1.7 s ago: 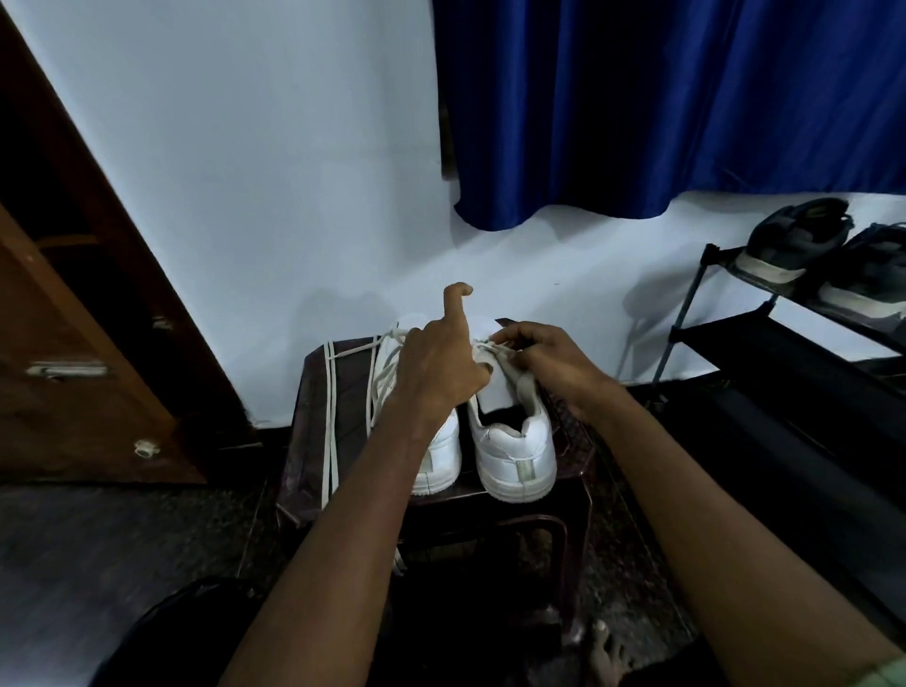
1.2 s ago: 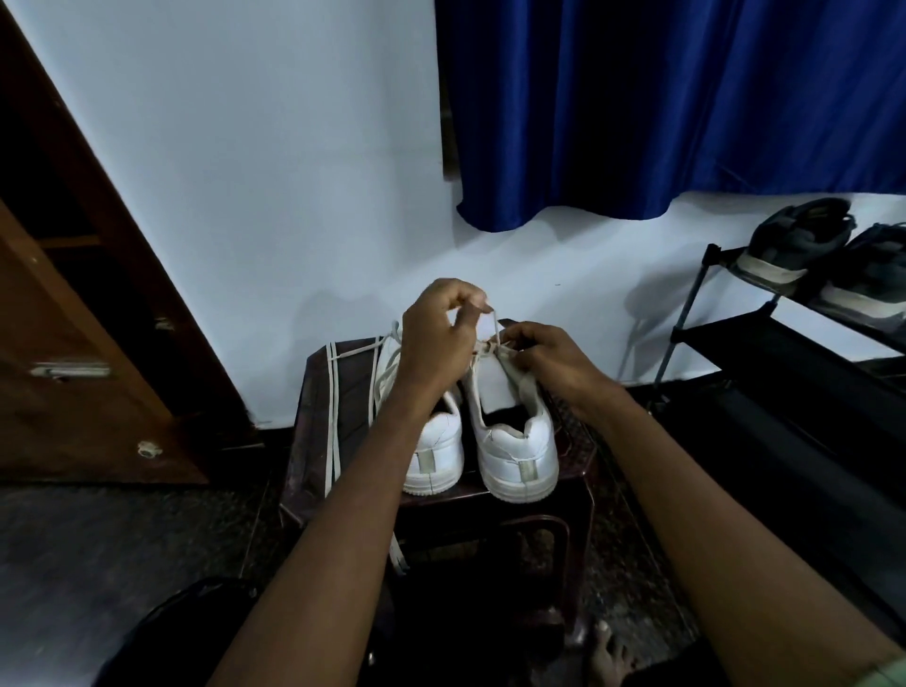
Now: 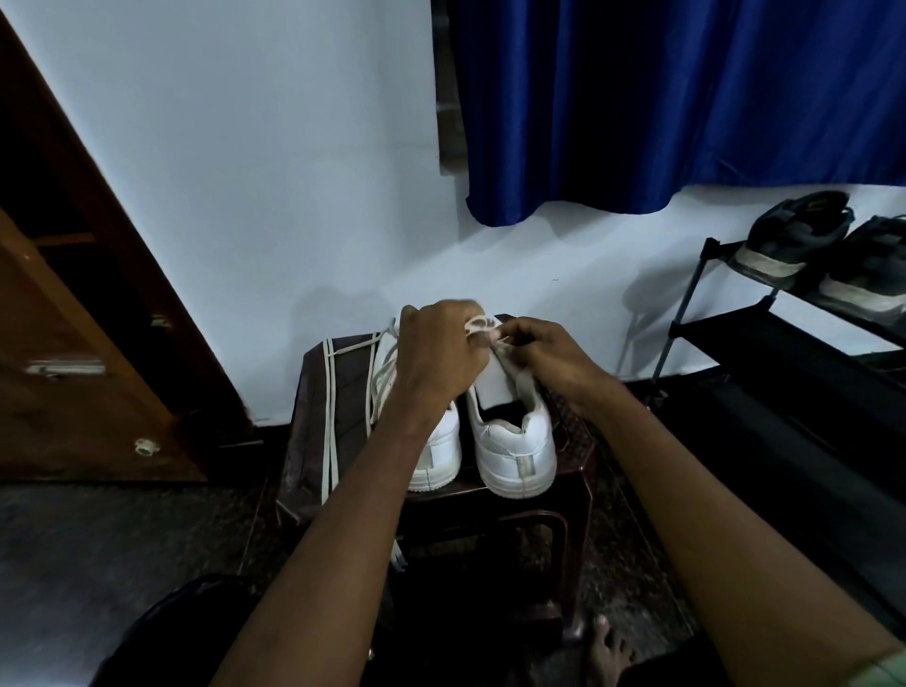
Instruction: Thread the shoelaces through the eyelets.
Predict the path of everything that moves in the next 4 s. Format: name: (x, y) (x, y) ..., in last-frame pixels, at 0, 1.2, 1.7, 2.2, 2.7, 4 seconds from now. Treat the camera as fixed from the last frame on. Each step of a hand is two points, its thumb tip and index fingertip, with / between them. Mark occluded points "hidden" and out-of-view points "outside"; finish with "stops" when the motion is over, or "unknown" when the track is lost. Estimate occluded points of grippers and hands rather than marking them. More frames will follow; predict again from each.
off-white shoelace: (481, 327) (490, 336) (482, 345) (484, 345) (478, 347) (509, 344)
left hand: (489, 328)/(480, 333) (480, 359)/(482, 299) (481, 354)/(480, 298) (480, 357)/(479, 298) (481, 352)/(478, 293) (477, 362)/(476, 297)
right hand: (516, 357)/(491, 346) (499, 314)/(516, 347) (483, 343)/(517, 352) (501, 346)/(493, 337) (498, 353)/(482, 351) (520, 296)/(522, 299)

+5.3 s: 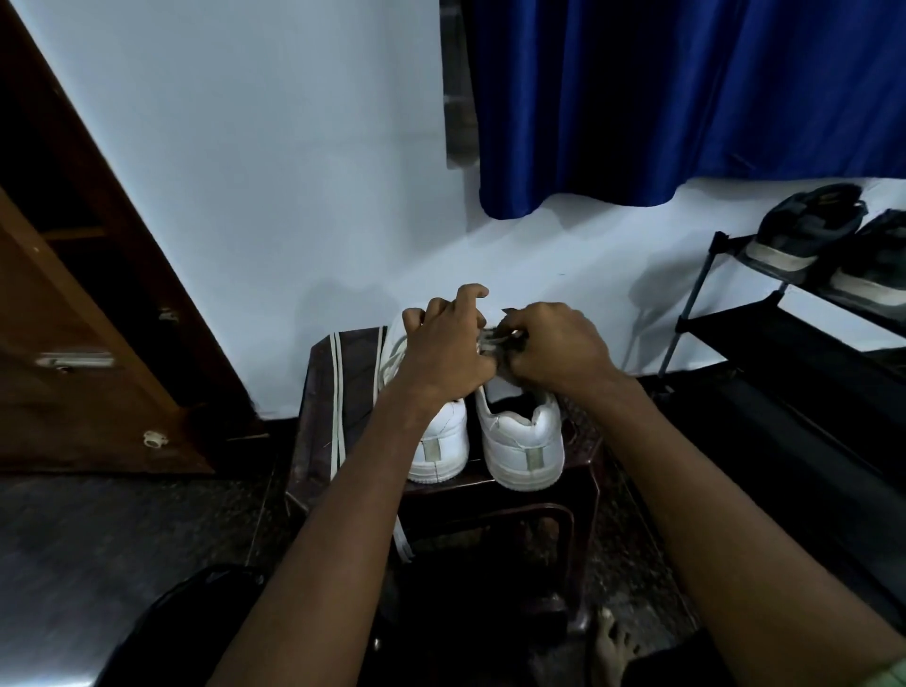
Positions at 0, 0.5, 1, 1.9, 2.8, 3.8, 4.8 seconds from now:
off-white shoelace: (494, 339) (554, 364) (488, 339) (535, 333) (534, 331) (543, 334) (549, 322)
left hand: (484, 357)/(484, 291) (485, 355)/(486, 303) (483, 356)/(485, 300) (483, 356)/(481, 297) (485, 356)/(463, 281) (482, 346)/(419, 293) (480, 345)/(428, 299)
right hand: (507, 351)/(493, 339) (544, 300)/(544, 308) (505, 346)/(504, 341) (517, 345)/(513, 342) (520, 342)/(517, 339) (518, 347)/(524, 344) (513, 317)/(558, 345)

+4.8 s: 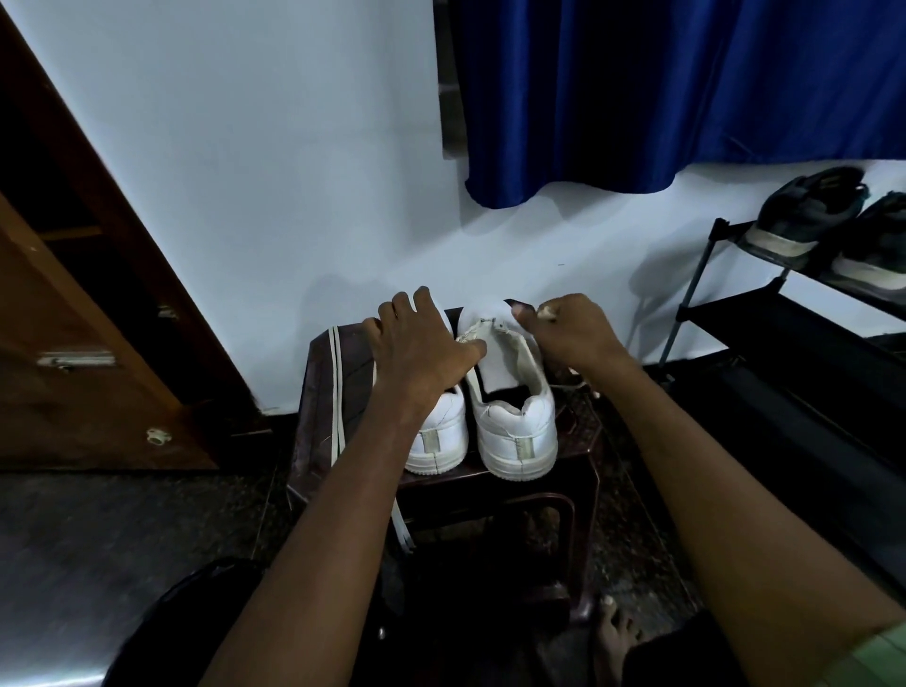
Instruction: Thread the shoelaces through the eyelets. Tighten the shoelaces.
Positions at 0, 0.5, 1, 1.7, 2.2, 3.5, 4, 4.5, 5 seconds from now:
off-white shoelace: (546, 312) (588, 294) (583, 288) (517, 330) (508, 334) (508, 334) (508, 334) hidden hidden
left hand: (478, 337)/(425, 291) (572, 310)/(564, 322) (557, 347)/(560, 320) (470, 327)/(493, 324) (458, 309)/(486, 305) (387, 354)/(402, 332) (383, 356)/(394, 332) (348, 335)/(367, 322) (337, 326)/(359, 321)
right hand: (511, 308)/(556, 335) (611, 235)/(599, 261) (563, 286)/(547, 300) (511, 274)/(493, 298) (511, 278)/(513, 272) (411, 298)/(406, 298) (414, 310)/(408, 329) (448, 267)/(428, 284) (417, 360)/(423, 358)

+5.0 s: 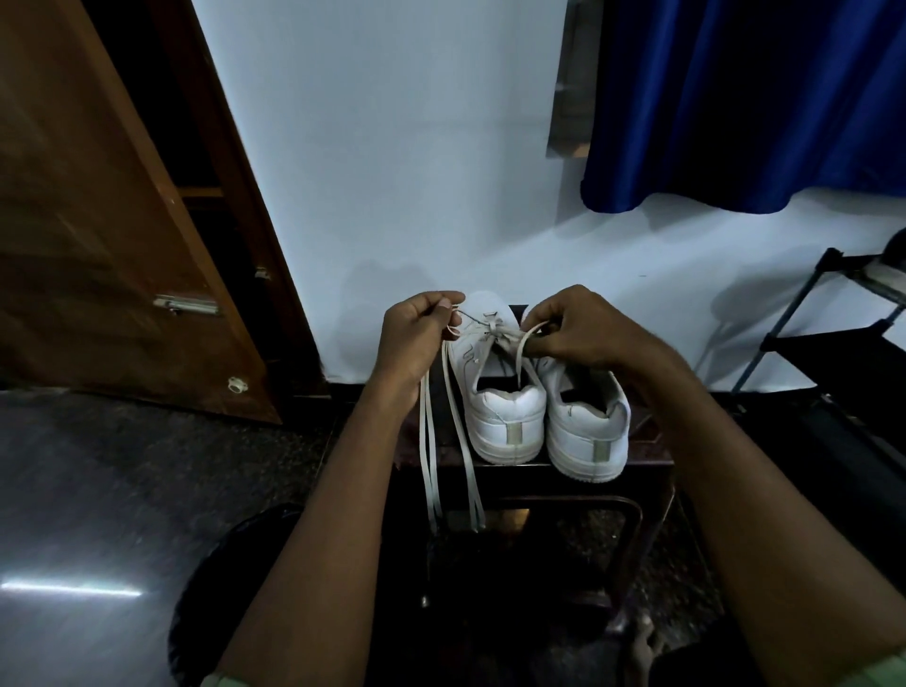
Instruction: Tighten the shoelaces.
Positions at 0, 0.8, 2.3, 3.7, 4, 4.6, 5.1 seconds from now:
off-white shoelace: (498, 330) (500, 322) (510, 318) (514, 308) (500, 317) (488, 329) (487, 331)
left hand: (443, 304)/(462, 303) (484, 337)/(487, 334) (487, 332)/(491, 329) (493, 330)/(497, 329) (481, 295)/(486, 308) (424, 293)/(424, 292) (436, 328)/(436, 345)
right hand: (515, 347)/(521, 346) (522, 300)/(523, 329) (506, 323)/(534, 338) (530, 304)/(527, 308) (548, 282)/(543, 281) (575, 298)/(556, 271) (518, 343)/(502, 332)

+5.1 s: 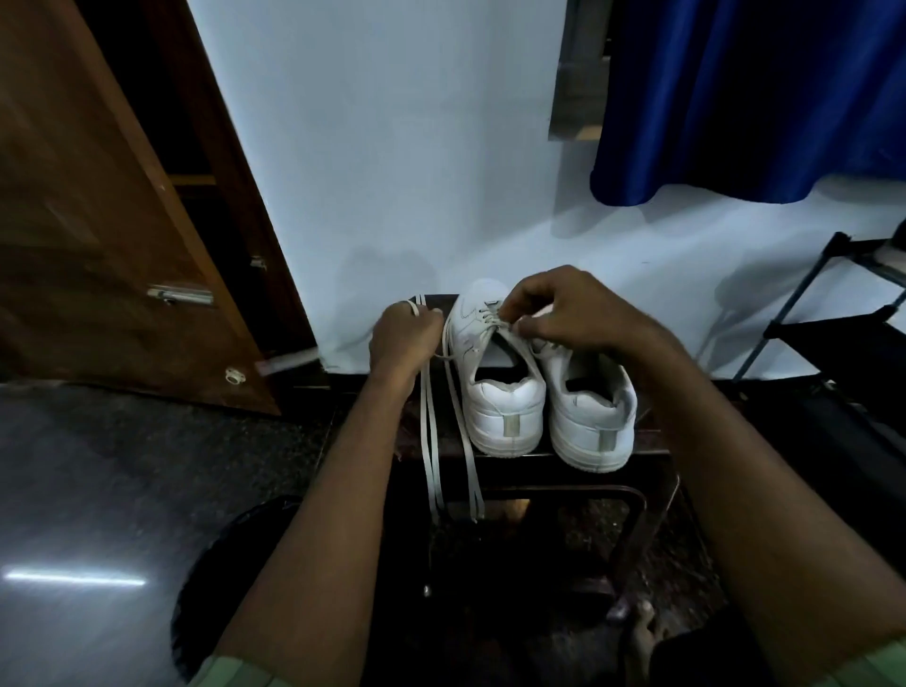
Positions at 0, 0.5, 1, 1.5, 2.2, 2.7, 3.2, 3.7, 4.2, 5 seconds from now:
off-white shoelace: (488, 319) (495, 318) (495, 317) (490, 314) (513, 281) (495, 327) (490, 326) (486, 328) (494, 325) (488, 317)
left hand: (436, 317)/(436, 334) (494, 304)/(494, 307) (484, 311)/(486, 335) (477, 276)/(480, 301) (439, 267)/(447, 273) (390, 302)/(392, 294) (446, 314)/(395, 287) (493, 348)/(496, 317) (479, 339)/(492, 322) (469, 304)/(485, 308)
right hand: (521, 331)/(505, 320) (513, 320)/(508, 324) (533, 317)/(541, 334) (506, 312)/(511, 321) (553, 249)/(572, 262) (605, 251)/(613, 221) (531, 298)/(520, 286) (500, 335)/(500, 325) (517, 336)/(512, 332) (506, 325)/(510, 342)

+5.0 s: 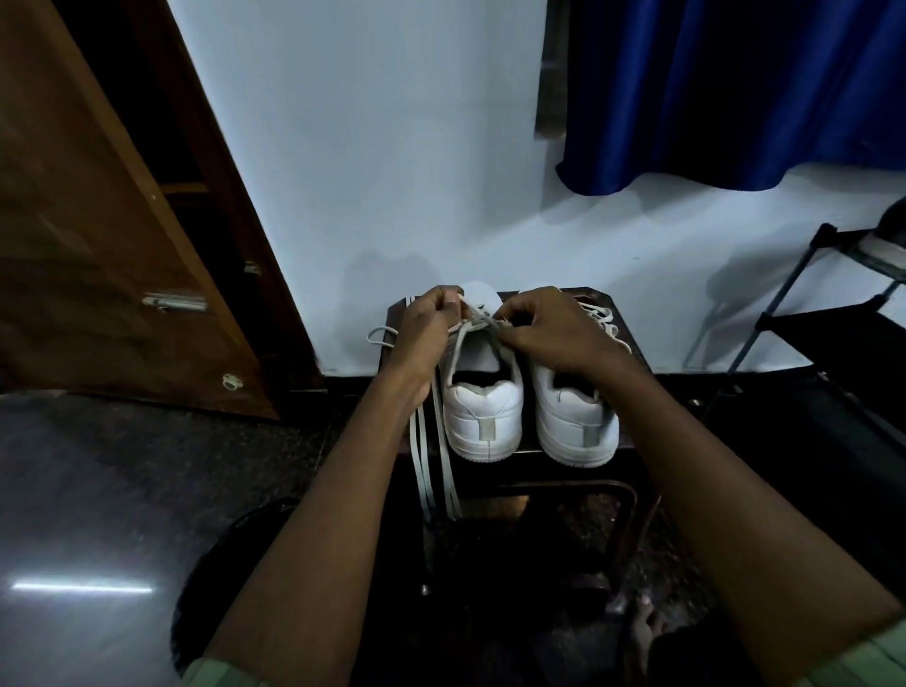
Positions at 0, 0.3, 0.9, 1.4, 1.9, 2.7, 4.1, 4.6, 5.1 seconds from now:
off-white shoelace: (474, 316) (471, 314) (472, 321) (470, 301) (477, 294) (470, 304) (469, 313) (475, 322) (479, 301)
left hand: (455, 304)/(470, 307) (491, 313)/(473, 311) (472, 282)/(442, 329) (452, 249)/(451, 288) (508, 306)/(489, 307) (497, 311)/(466, 316) (486, 324)/(469, 267) (474, 333)/(480, 316) (465, 332)/(471, 309)
right hand: (490, 324)/(497, 340) (501, 327)/(497, 334) (488, 323)/(498, 334) (487, 320)/(496, 333) (503, 324)/(509, 336) (497, 323)/(502, 334) (493, 327)/(480, 326) (489, 295)/(499, 317) (498, 270)/(504, 284)

